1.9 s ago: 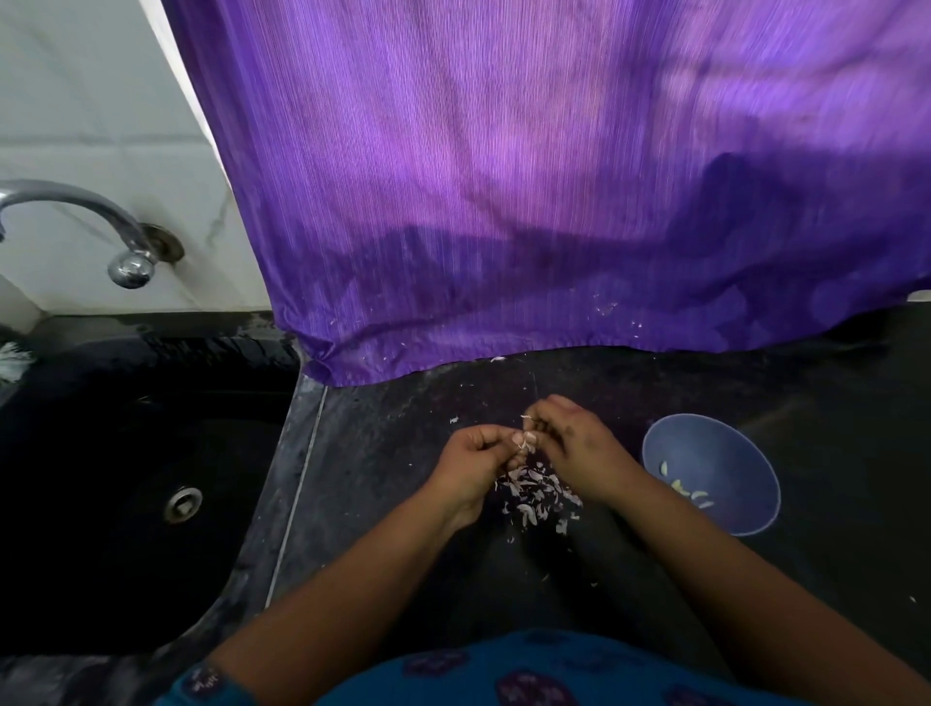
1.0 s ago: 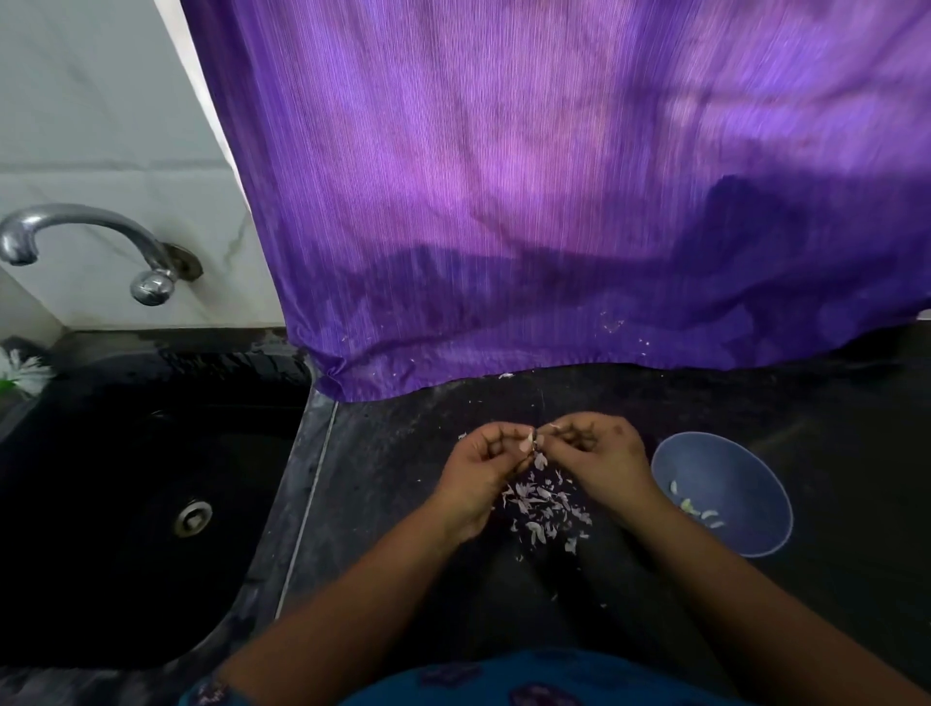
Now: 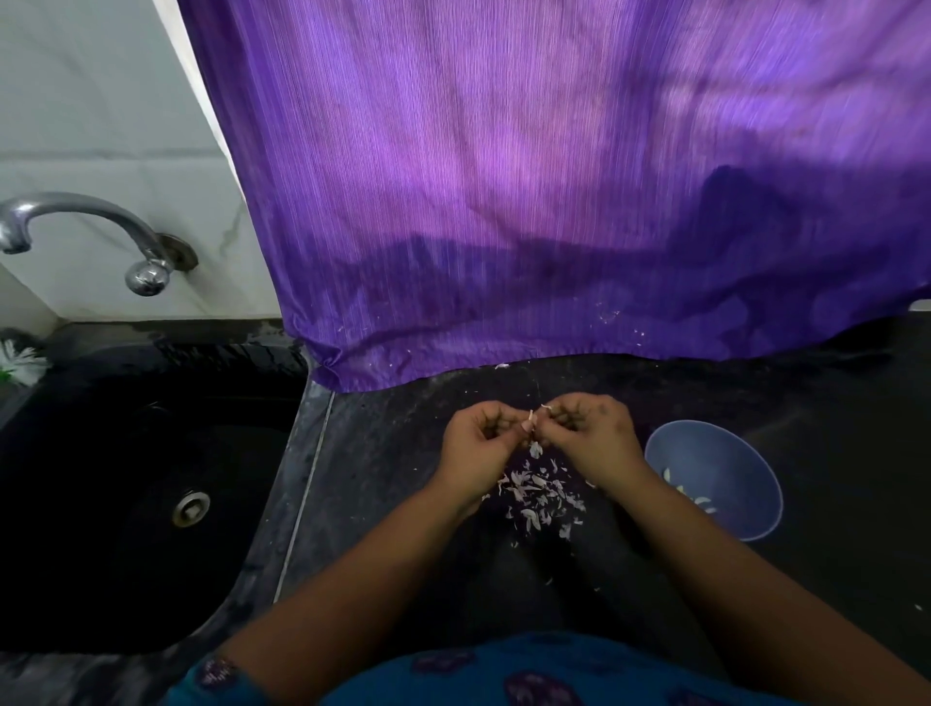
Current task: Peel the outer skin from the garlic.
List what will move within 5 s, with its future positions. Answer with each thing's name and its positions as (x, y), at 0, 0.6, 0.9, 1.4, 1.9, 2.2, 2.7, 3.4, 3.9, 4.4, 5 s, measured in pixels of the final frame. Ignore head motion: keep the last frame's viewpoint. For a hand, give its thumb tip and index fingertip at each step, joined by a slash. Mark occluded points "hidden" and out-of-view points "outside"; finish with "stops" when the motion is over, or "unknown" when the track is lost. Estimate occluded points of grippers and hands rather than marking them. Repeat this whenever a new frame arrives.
small garlic clove: (531, 419) (541, 370) (545, 351) (544, 341) (537, 337) (534, 335) (533, 352) (533, 373) (525, 406) stops
left hand: (530, 425)/(533, 422) (541, 380)/(547, 377) (547, 363)/(547, 355) (544, 353)/(547, 345) (537, 343)/(547, 345) (531, 345)/(537, 338) (525, 357)/(531, 357) (521, 379)/(530, 376) (516, 411)/(531, 400) (517, 414)/(526, 405) (516, 415)/(526, 406)
right hand: (532, 420)/(533, 423) (544, 372)/(541, 382) (548, 351)/(545, 362) (566, 335)/(552, 349) (537, 335)/(538, 328) (536, 336)/(548, 330) (537, 350)/(531, 355) (541, 376)/(530, 375) (522, 415)/(526, 413) (519, 413)/(520, 415) (524, 414)/(523, 422)

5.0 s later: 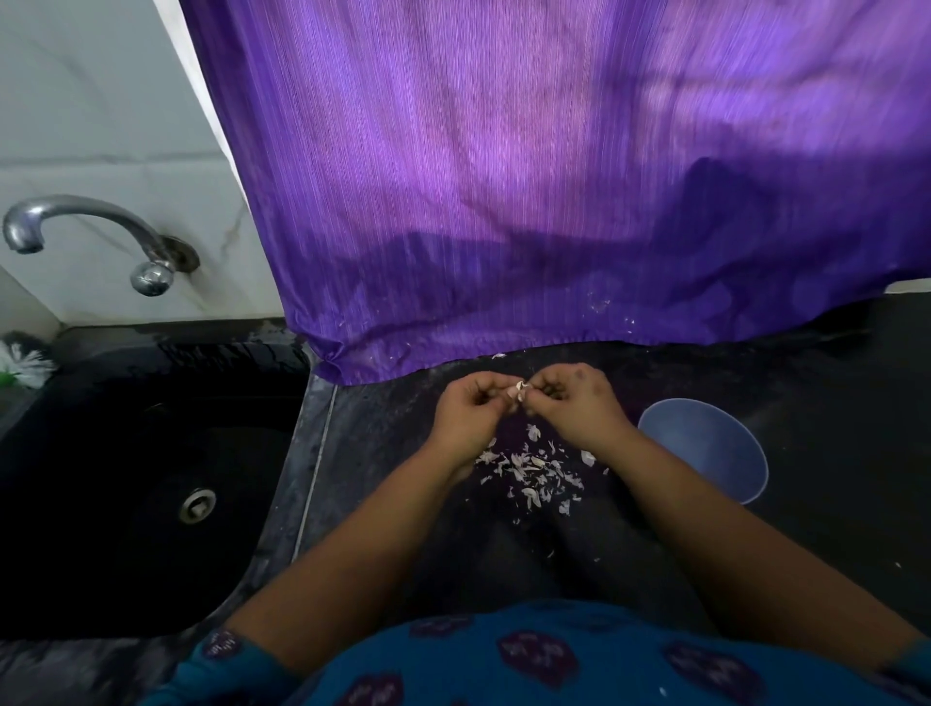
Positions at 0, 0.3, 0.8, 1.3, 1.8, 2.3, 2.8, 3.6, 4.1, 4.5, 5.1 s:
small garlic clove: (521, 389) (522, 381) (515, 382) (519, 387) (525, 389) (526, 398) (520, 405) (526, 411) (526, 406) (526, 412) (529, 418)
left hand: (514, 395)/(524, 385) (519, 385)/(525, 379) (506, 386)/(511, 372) (513, 390)/(517, 379) (517, 398)/(522, 383) (519, 403)/(521, 392) (513, 411)/(517, 404) (520, 410)/(525, 408) (529, 420)/(529, 405) (525, 412)/(529, 410) (526, 416)/(529, 414)
right hand: (522, 393)/(522, 401) (521, 385)/(522, 393) (531, 384)/(520, 394) (522, 395)/(521, 393) (531, 397)/(528, 397) (541, 422)/(551, 426) (523, 412)/(525, 406) (527, 412)/(528, 406) (527, 417)/(539, 390) (525, 417)/(533, 382) (526, 422)/(551, 385)

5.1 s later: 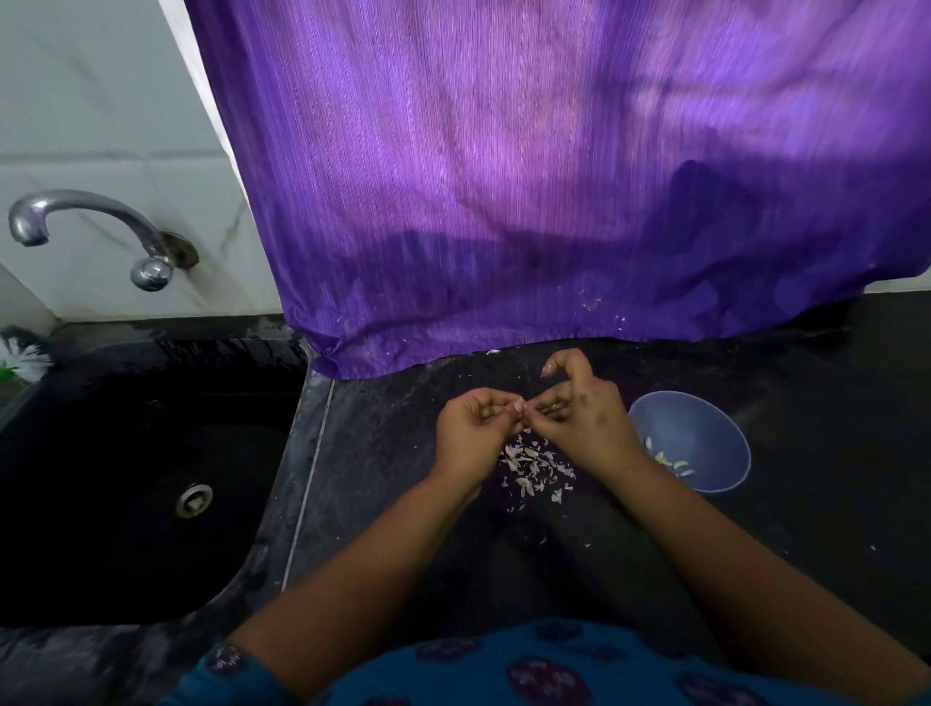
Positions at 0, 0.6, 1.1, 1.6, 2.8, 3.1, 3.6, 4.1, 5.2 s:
small garlic clove: (522, 406) (541, 404) (566, 397) (571, 401) (562, 412) (559, 414) (551, 410) (549, 410) (548, 383)
left hand: (520, 405)/(523, 403) (539, 404)/(540, 403) (565, 394)/(570, 394) (572, 403)/(568, 391) (561, 414)/(564, 410) (556, 415)/(566, 415) (547, 410)/(556, 414) (543, 412)/(550, 414) (544, 386)/(550, 377)
right hand: (520, 410)/(543, 375) (545, 409)/(553, 384) (565, 395)/(591, 362) (570, 399)/(581, 367) (567, 419)/(568, 415) (564, 421)/(569, 424) (556, 415)/(560, 422) (555, 415)/(555, 415) (550, 389)/(556, 387)

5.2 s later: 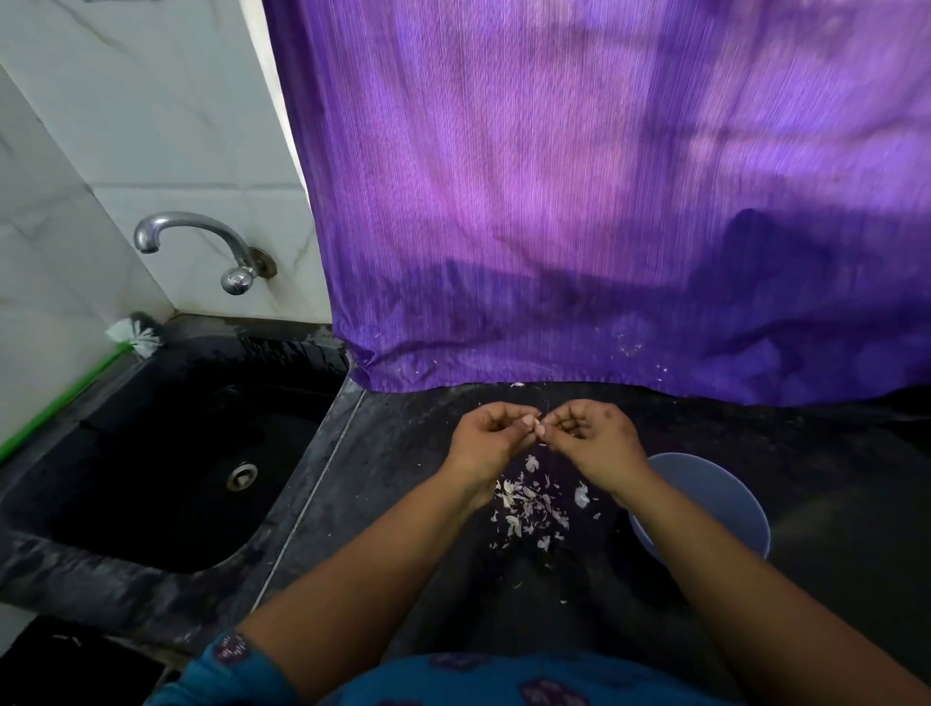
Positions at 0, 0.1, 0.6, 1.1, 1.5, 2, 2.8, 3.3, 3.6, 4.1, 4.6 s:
small garlic clove: (535, 424) (538, 426) (543, 433) (545, 429) (543, 438) (542, 437) (542, 441) stops
left hand: (532, 426)/(538, 418) (535, 428)/(540, 419) (540, 429)/(545, 426) (543, 431)/(542, 424) (545, 441)/(547, 436) (536, 442)/(546, 434) (542, 444)/(544, 444) (543, 455)/(551, 454) (534, 449)/(547, 451) (538, 451)/(536, 455) (536, 445)/(535, 456)
right hand: (536, 430)/(542, 429) (541, 431)/(545, 430) (545, 435)/(548, 438) (545, 435)/(546, 431) (548, 438)/(546, 431) (550, 442)/(546, 443) (546, 441)/(543, 441) (550, 443)/(551, 445) (566, 437)/(577, 456) (538, 450)/(539, 436) (548, 442)/(544, 447)

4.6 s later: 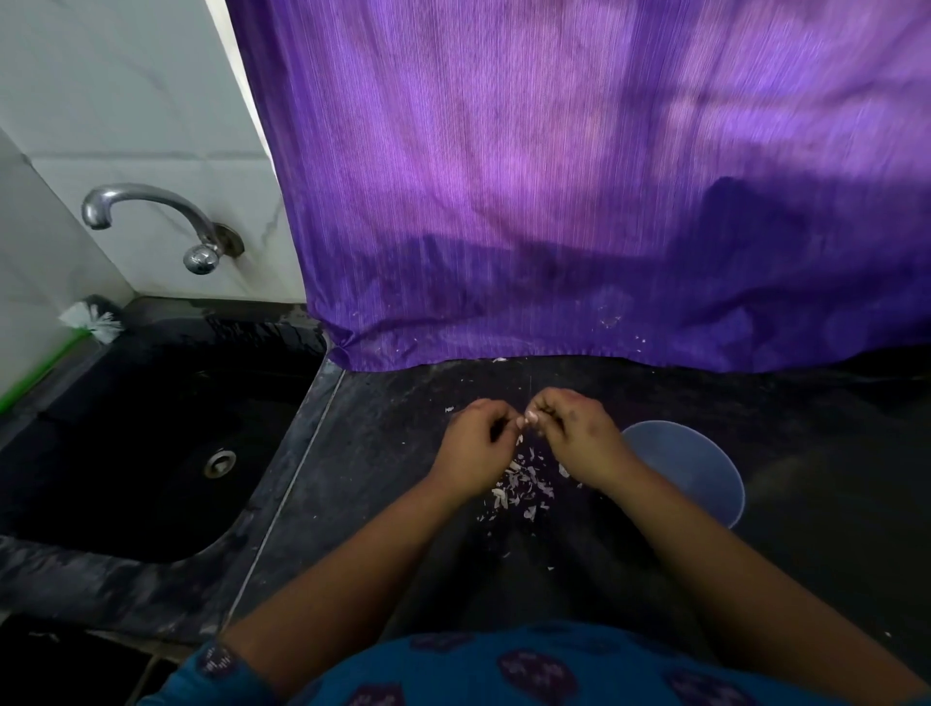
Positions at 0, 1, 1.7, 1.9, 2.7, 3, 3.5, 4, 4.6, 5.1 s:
small garlic clove: (525, 419) (524, 423) (533, 429) (534, 434) (537, 439) (538, 442) (642, 459) hidden hidden hidden
left hand: (521, 418)/(521, 429) (525, 432)/(521, 428) (530, 431)/(533, 429) (529, 436)/(535, 435) (533, 442)/(539, 444) (529, 443)/(534, 448) (517, 466)/(498, 492) (486, 489)/(475, 490) (476, 464)/(480, 450) (496, 442)/(496, 438)
right hand: (533, 415)/(529, 420) (545, 423)/(530, 411) (532, 434)/(537, 422) (540, 439)/(541, 429) (544, 439)/(542, 445) (547, 441)/(544, 443) (638, 462)/(646, 472) (547, 469)/(554, 475) (522, 461)/(511, 458) (493, 452)/(494, 446)

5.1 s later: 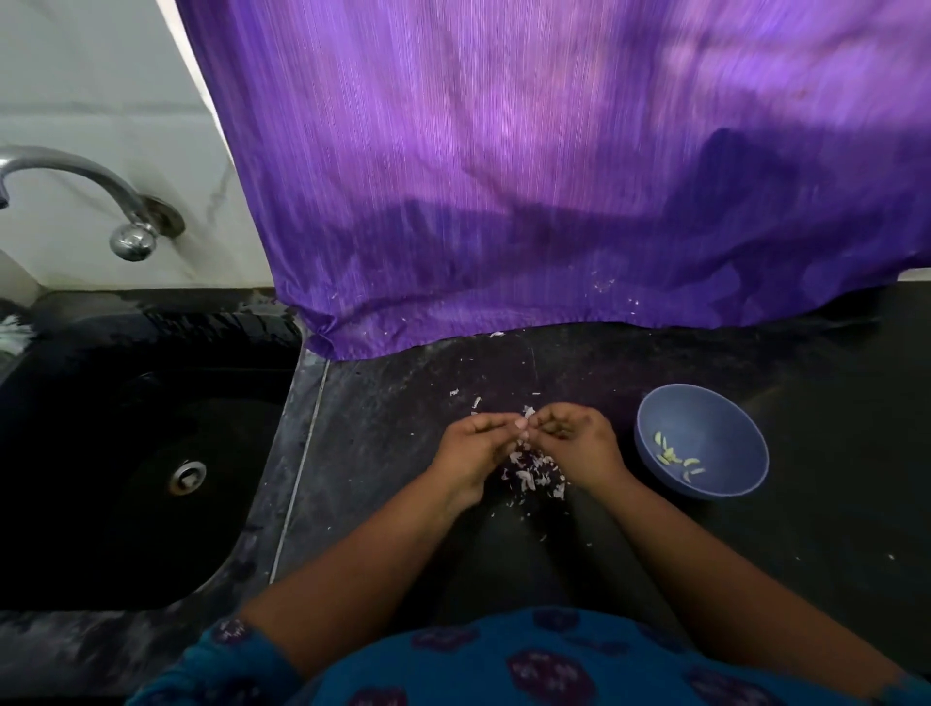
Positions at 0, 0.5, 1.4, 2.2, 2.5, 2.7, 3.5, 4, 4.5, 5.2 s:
small garlic clove: hidden hidden hidden (523, 399) (530, 410) (528, 413) (539, 413) stops
left hand: (525, 426)/(525, 421) (512, 427)/(511, 414) (500, 408)/(506, 401) (518, 406)/(529, 399) (524, 408)/(536, 408) (524, 412)/(535, 413) (534, 410)/(544, 411) (537, 416)/(546, 414) stops
right hand: (522, 436)/(525, 430) (556, 411)/(552, 400) (570, 417)/(559, 413) (527, 401)/(530, 396) (540, 408)/(535, 393) (535, 411)/(533, 407) (539, 405)/(537, 406) (560, 408)/(565, 401) (545, 413)/(572, 380) (542, 411)/(579, 378)

